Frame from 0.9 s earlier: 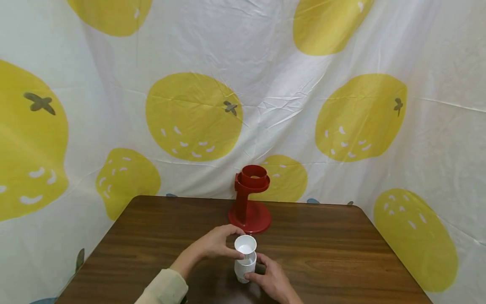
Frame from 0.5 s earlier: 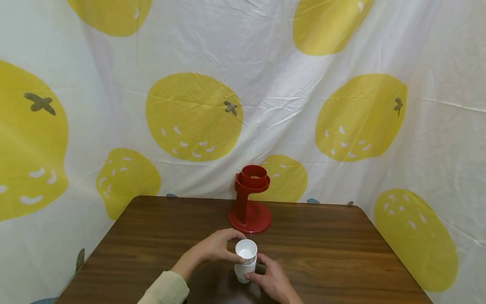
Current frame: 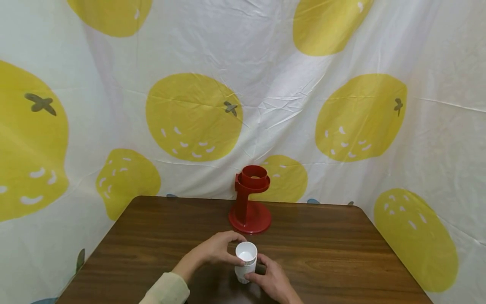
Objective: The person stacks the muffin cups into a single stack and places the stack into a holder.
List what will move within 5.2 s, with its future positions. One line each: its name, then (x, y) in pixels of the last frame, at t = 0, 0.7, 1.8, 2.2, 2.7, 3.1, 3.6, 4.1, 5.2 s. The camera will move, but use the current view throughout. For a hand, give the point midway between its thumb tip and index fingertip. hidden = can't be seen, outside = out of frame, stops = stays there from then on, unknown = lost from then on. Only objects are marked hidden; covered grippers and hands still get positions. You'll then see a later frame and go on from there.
stack of white muffin cups: (245, 272) (244, 271) (245, 261) (247, 249) (249, 231) (252, 201) (256, 172) (257, 155) (256, 161)
left hand: (248, 248) (247, 251) (245, 253) (247, 242) (248, 225) (251, 199) (255, 171) (256, 154) (256, 160)
right hand: (250, 258) (250, 258) (250, 256) (252, 245) (255, 226) (257, 199) (260, 171) (261, 153) (260, 159)

